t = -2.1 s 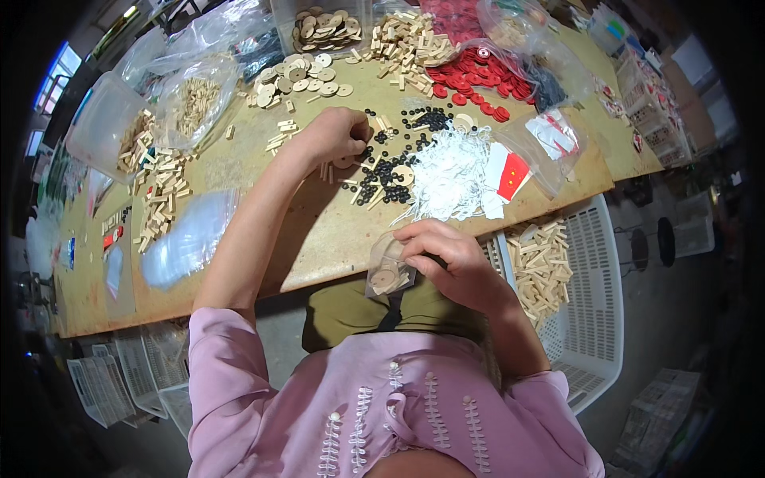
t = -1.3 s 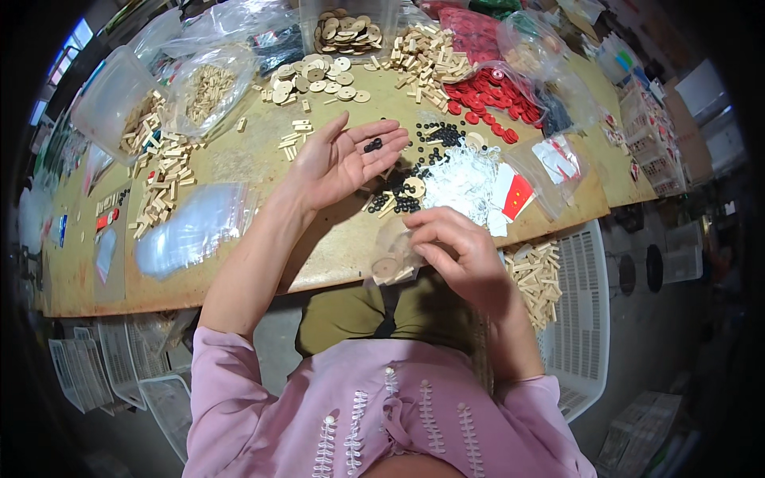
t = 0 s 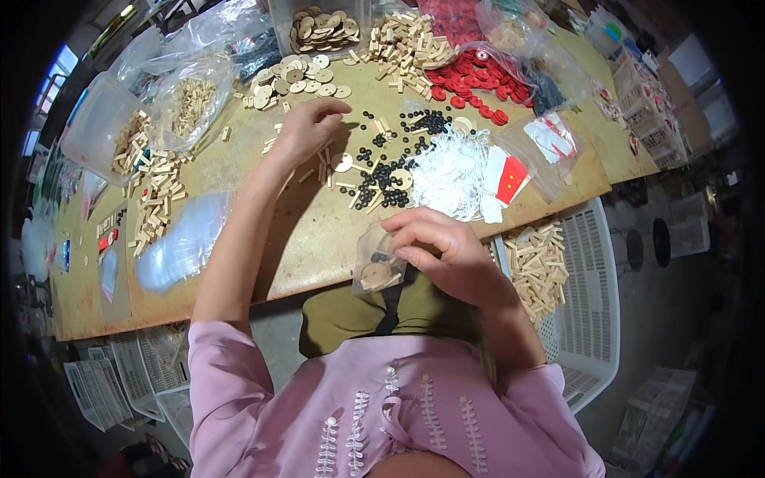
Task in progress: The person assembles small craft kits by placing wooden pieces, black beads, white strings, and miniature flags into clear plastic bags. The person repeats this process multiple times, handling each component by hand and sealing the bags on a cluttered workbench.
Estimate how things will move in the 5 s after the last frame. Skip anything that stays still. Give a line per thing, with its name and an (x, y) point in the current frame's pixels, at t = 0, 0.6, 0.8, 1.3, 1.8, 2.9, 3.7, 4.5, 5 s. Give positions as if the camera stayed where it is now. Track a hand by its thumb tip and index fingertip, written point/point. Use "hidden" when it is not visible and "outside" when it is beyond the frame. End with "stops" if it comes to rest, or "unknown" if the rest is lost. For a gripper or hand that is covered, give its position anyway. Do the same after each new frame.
clear zip bag with craft parts: (379, 259) (384, 261) (384, 257) (387, 249) (389, 247) (401, 235) (439, 222) (418, 226) (417, 227)
few black beads: (379, 257) (385, 256) (385, 254) (389, 244) hidden hidden hidden hidden hidden
left hand: (340, 118)/(343, 108) (348, 133)/(347, 127) (357, 128)/(354, 124) (382, 173)/(378, 173) (384, 156)/(383, 151) (357, 134)/(358, 135) (369, 101)/(366, 95) (343, 90)/(366, 88) (357, 91)/(373, 85)
right hand: (401, 252)/(396, 249) (408, 248)/(403, 246) (407, 247)/(403, 243) (409, 236)/(402, 233) (422, 236)/(414, 235) (430, 222)/(423, 216) (457, 205)/(456, 200) (434, 199)/(426, 195) (432, 193)/(425, 191)

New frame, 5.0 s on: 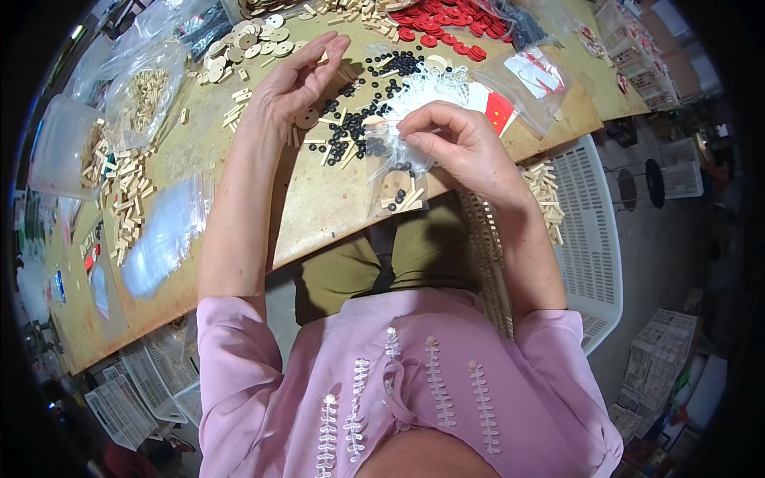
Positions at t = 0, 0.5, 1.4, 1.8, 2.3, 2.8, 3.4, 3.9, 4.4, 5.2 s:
clear zip bag with craft parts: (398, 176) (359, 214) (355, 163) (358, 166) (360, 174) (425, 174) (440, 153) (429, 152) (420, 156) (414, 169)
small wooden blocks: (323, 57) (302, 50) (322, 39) (352, 106) hidden hidden hidden hidden hidden hidden
left hand: (317, 43)/(334, 35) (296, 33)/(314, 24) (319, 26)/(343, 12) (368, 109)/(396, 74) (362, 109)/(390, 85) (339, 27)/(326, 20) (315, 12)/(321, 16) (308, 20)/(325, 30) (370, 59)/(380, 81) (397, 188)/(399, 167)
right hand: (411, 137)/(403, 135) (397, 253)/(386, 241) (389, 165)/(380, 159) (381, 159)/(372, 151) (384, 163)/(377, 157) (455, 194)/(452, 189) (459, 132)/(450, 127) (442, 119)/(436, 119) (434, 115)/(427, 116) (450, 169)/(443, 163)

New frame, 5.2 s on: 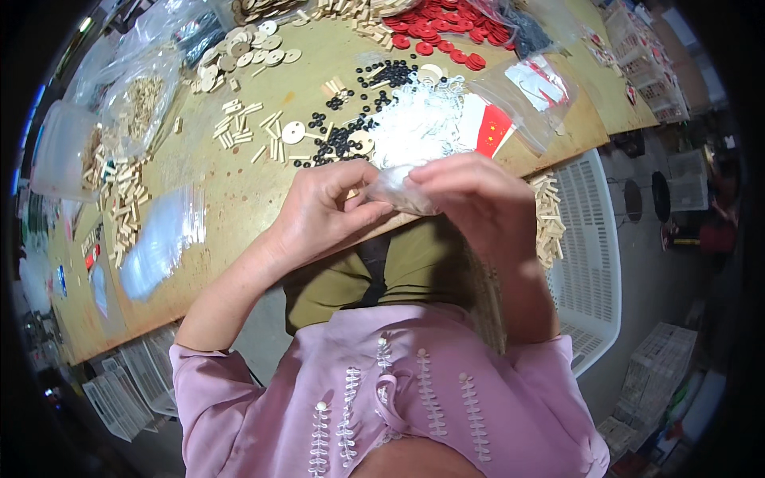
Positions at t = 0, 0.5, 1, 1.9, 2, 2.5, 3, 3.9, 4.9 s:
clear zip bag with craft parts: (397, 191) (362, 245) (345, 246) (368, 203) (363, 207) (370, 203) (328, 176) (305, 177) (295, 193)
handful of wooden sticks: hidden hidden hidden hidden hidden (323, 37) (290, 80) hidden hidden
left hand: (382, 208)/(384, 186) (323, 231)/(326, 218) (307, 233)/(303, 224) (342, 158)/(340, 154) (345, 83)/(340, 86) (332, 21)/(334, 31) (270, 51)/(301, 47) (213, 76)/(243, 74) (275, 199)/(272, 158)
right hand: (431, 195)/(424, 189) (402, 293)/(395, 291) (386, 282)/(378, 282) (407, 231)/(407, 224) (399, 233)/(395, 224) (400, 219)/(401, 208) (357, 179)/(347, 168) (333, 164)/(328, 159) (336, 200)/(321, 195)

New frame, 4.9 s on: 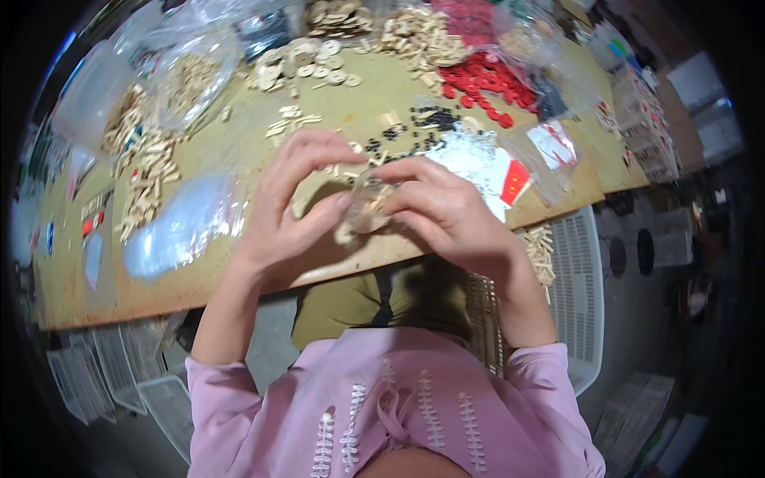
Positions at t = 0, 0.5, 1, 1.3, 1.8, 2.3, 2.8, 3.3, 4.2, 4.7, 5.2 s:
clear zip bag with craft parts: (367, 203) (370, 171) (359, 182) (367, 177) (358, 198) (356, 183) (356, 182) (364, 184) (367, 191) (373, 181) (361, 203)
red plastic discs: hidden hidden hidden (460, 107) (371, 184) (355, 189) (356, 189) (360, 190) (365, 193) (369, 190) (367, 207)
miniature red flag: (515, 182) (515, 182) (515, 182) (515, 182) (515, 182) (515, 182) (515, 182) (515, 182) (508, 177) (447, 158) (394, 155)
left hand: (348, 204)/(356, 168) (342, 173)/(331, 174) (347, 188)/(339, 184) (352, 194)/(345, 187) (357, 197)/(348, 188) (341, 188)/(334, 184) (336, 188)/(330, 183) (342, 189)/(336, 183) (348, 194)/(345, 185) (355, 203)/(354, 189) (361, 205)/(354, 193)
right hand: (398, 217)/(387, 210) (502, 118)/(505, 109) (509, 123)/(510, 120) (462, 98)/(457, 84) (381, 180)/(377, 168) (455, 179)/(453, 175) (510, 174)/(513, 168) (499, 197)/(506, 183) (502, 184)/(502, 183) (500, 124)/(485, 109) (440, 125)/(419, 112)

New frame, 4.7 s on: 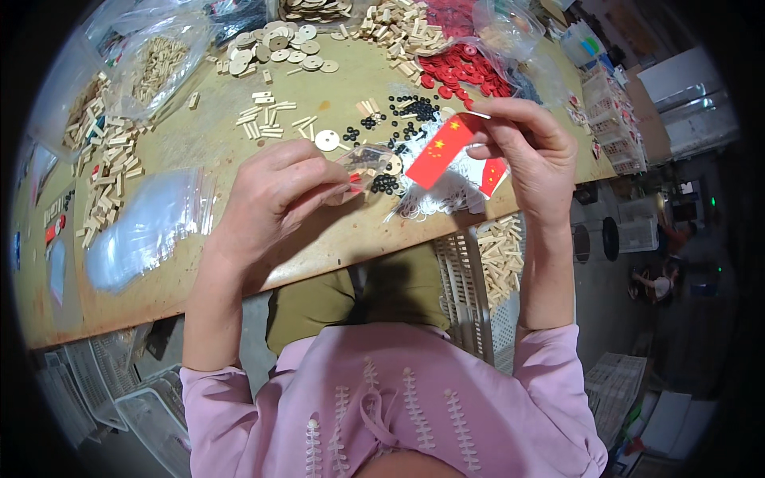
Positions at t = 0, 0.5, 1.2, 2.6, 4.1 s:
clear zip bag with craft parts: (359, 171) (347, 194) (345, 199) (329, 216) (413, 281)
red plastic discs: (355, 180) (355, 198) hidden (328, 217) hidden
miniature red flag: (441, 148) (379, 145) (360, 178) (340, 183) (441, 285)
left hand: (338, 195)/(339, 179) (348, 197)/(341, 184) (344, 191)/(338, 177) (324, 178)/(319, 171) (413, 248)/(409, 245)
right hand: (494, 117)/(481, 100) (433, 114)/(413, 100) (390, 147)/(388, 139) (362, 152)/(351, 157) (436, 281)/(435, 276)

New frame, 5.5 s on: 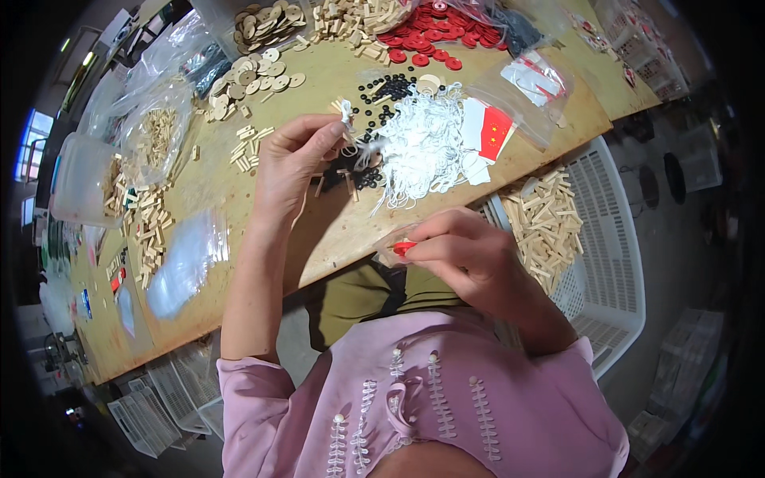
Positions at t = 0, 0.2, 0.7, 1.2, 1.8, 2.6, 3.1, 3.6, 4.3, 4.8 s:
clear zip bag with craft parts: (397, 246) (380, 247) (360, 238) (341, 246) (340, 252) (343, 251) (348, 254) (384, 256) hidden hidden
miniature red flag: (404, 247) (388, 247) (363, 238) (346, 244) (345, 248) (347, 253) (359, 258) (388, 256) hidden hidden
white string: (347, 123) (320, 119) (352, 233) (334, 244) (332, 251) (330, 259) hidden hidden hidden hidden
empty clear zip bag: hidden hidden hidden hidden hidden hidden hidden hidden (211, 247) (282, 240)
left hand: (335, 127)/(340, 119) (310, 133)/(317, 123) (339, 268)/(349, 252) (340, 292)/(317, 252) (356, 273)/(336, 248) (319, 240)/(327, 231) (347, 240)/(340, 238) (334, 280)/(330, 280) (215, 244)/(204, 247) (257, 252)/(258, 257)
right hand: (422, 260)/(417, 255) (406, 260)/(397, 256) (373, 260)/(369, 254) (361, 267)/(352, 259) (358, 263)/(344, 258) (371, 215)/(364, 207) (365, 226)/(359, 225) (407, 225)/(399, 223) (458, 167)/(444, 159) (340, 236)/(328, 236)

